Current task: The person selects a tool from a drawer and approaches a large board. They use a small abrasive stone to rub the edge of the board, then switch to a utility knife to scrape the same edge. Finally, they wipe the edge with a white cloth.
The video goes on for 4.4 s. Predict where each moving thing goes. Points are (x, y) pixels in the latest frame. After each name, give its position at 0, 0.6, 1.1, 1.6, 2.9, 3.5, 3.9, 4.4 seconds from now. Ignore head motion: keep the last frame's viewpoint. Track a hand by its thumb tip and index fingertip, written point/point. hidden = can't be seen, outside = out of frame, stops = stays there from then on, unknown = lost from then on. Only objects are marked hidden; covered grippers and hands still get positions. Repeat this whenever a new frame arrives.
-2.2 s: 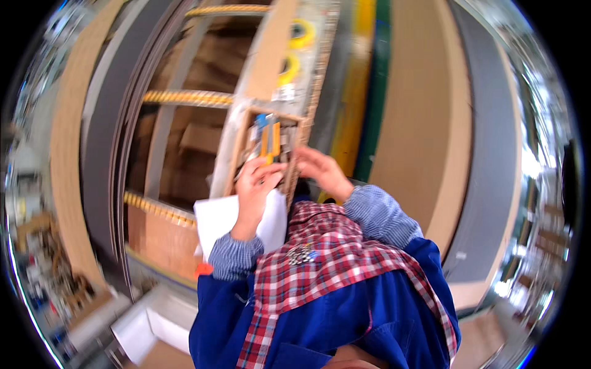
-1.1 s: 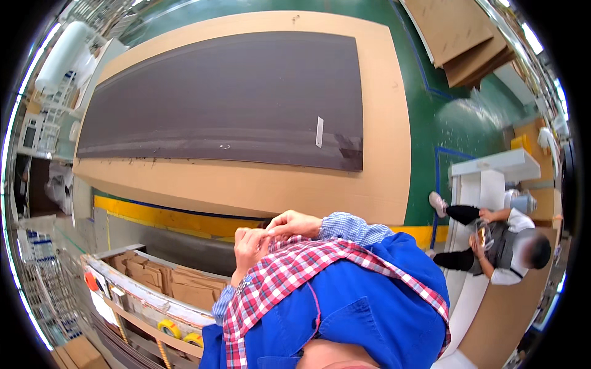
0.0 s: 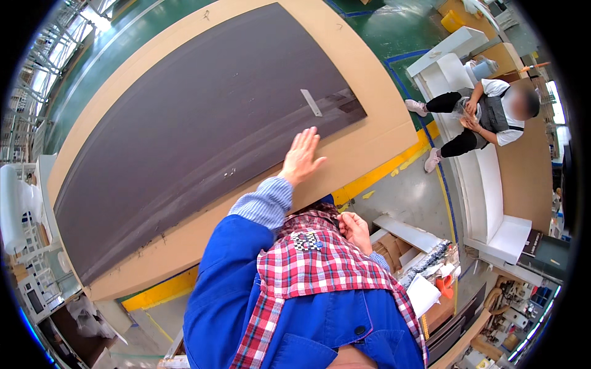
left hand: (324, 157)/(315, 134) (246, 179)/(229, 161) (320, 164)/(324, 140) (365, 120)/(354, 93) (356, 80)/(351, 70) stops
right hand: (346, 215)/(343, 214) (326, 207)/(324, 206) (343, 207)/(341, 204) (358, 151)/(358, 150) (365, 131)/(369, 128) stops

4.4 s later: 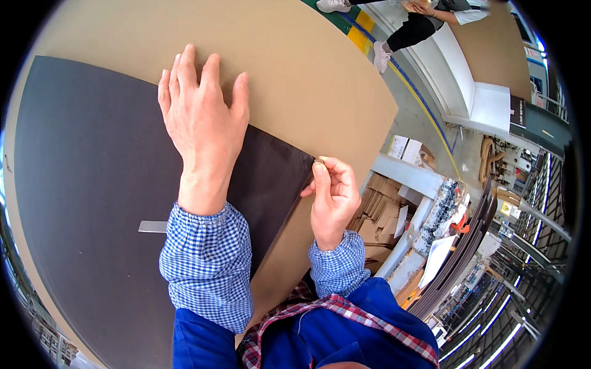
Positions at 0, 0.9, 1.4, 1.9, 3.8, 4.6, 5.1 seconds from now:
right hand: (319, 166)/(320, 159) (319, 171)/(321, 166) (319, 175)/(320, 170) (321, 169)/(321, 165) (322, 168)/(320, 163) (336, 165)/(339, 164) (323, 163)/(332, 170)

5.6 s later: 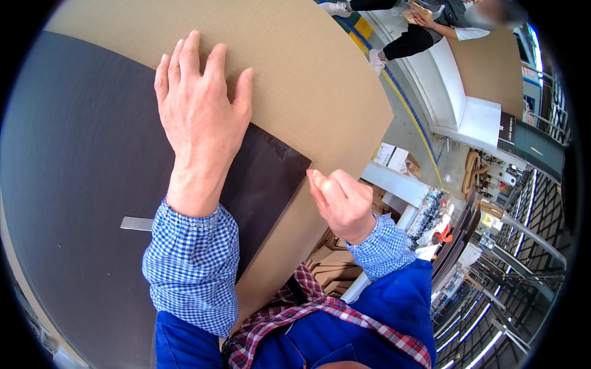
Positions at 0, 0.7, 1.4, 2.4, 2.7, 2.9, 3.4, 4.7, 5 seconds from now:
right hand: (313, 174)/(322, 184) (316, 174)/(327, 183) (317, 171)/(327, 170) (317, 185)/(312, 172) (315, 184)/(311, 173) (314, 183)/(311, 173) (316, 182)/(315, 170) (309, 179)/(312, 166) (307, 181)/(309, 169)

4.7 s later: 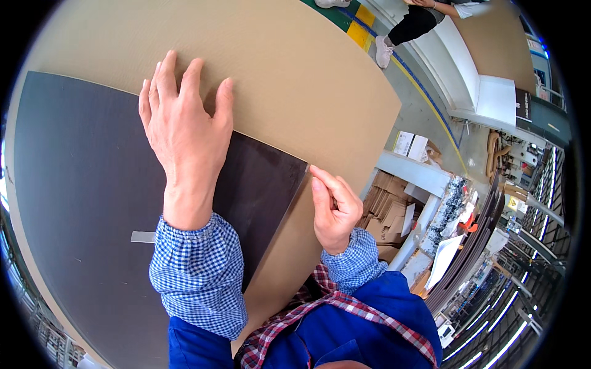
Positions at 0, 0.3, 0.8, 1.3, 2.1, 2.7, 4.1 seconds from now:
small brown abrasive stone: hidden hidden hidden (342, 166) (313, 128) (308, 130) (294, 117)
left hand: (222, 82)/(195, 63) (220, 82)/(193, 63) (216, 84)/(189, 66) (249, 98)/(239, 73) (311, 140)/(313, 117) (305, 137)/(304, 121) (289, 122)/(286, 111)
right hand: (312, 180)/(313, 167) (311, 182)/(311, 170) (309, 181)/(308, 170) (336, 170)/(332, 146) (343, 133)/(342, 129) (318, 137)/(320, 127) (326, 143)/(328, 138)

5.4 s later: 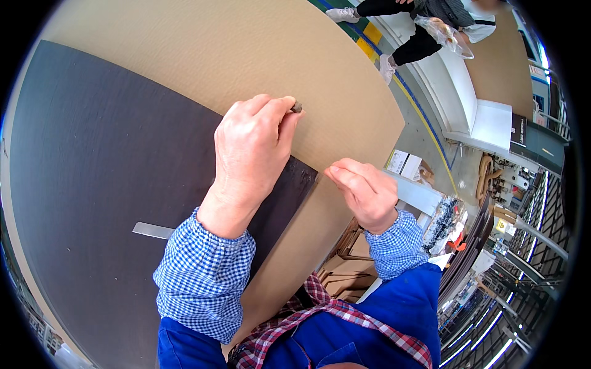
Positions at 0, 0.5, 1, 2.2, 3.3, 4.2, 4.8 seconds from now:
right hand: (331, 175)/(336, 170) (330, 177)/(334, 172) (337, 179)/(338, 173) (326, 179)/(328, 175) (329, 173)/(339, 176) (327, 179)/(332, 187) (322, 182)/(327, 185)

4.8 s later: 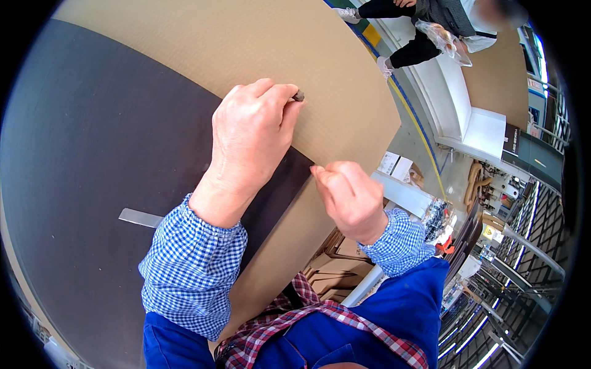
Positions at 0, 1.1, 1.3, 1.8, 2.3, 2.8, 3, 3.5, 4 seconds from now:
small brown abrasive stone: (298, 95) (292, 98) (292, 97) (290, 97) (292, 97) (289, 97) (291, 95) (283, 83) (267, 65)
left hand: (293, 102)/(287, 91) (289, 103)/(282, 91) (290, 104)/(284, 93) (290, 105)/(285, 95) (290, 104)/(284, 95) (290, 104)/(284, 95) (290, 102)/(284, 93) (285, 91)/(276, 82) (280, 75)/(266, 64)
right hand: (318, 175)/(324, 178) (308, 168)/(315, 179) (307, 170)/(315, 181) (307, 170)/(315, 181) (309, 167)/(315, 180) (317, 162)/(318, 175) (326, 162)/(322, 166) (313, 161)/(300, 165) (326, 154)/(309, 152)

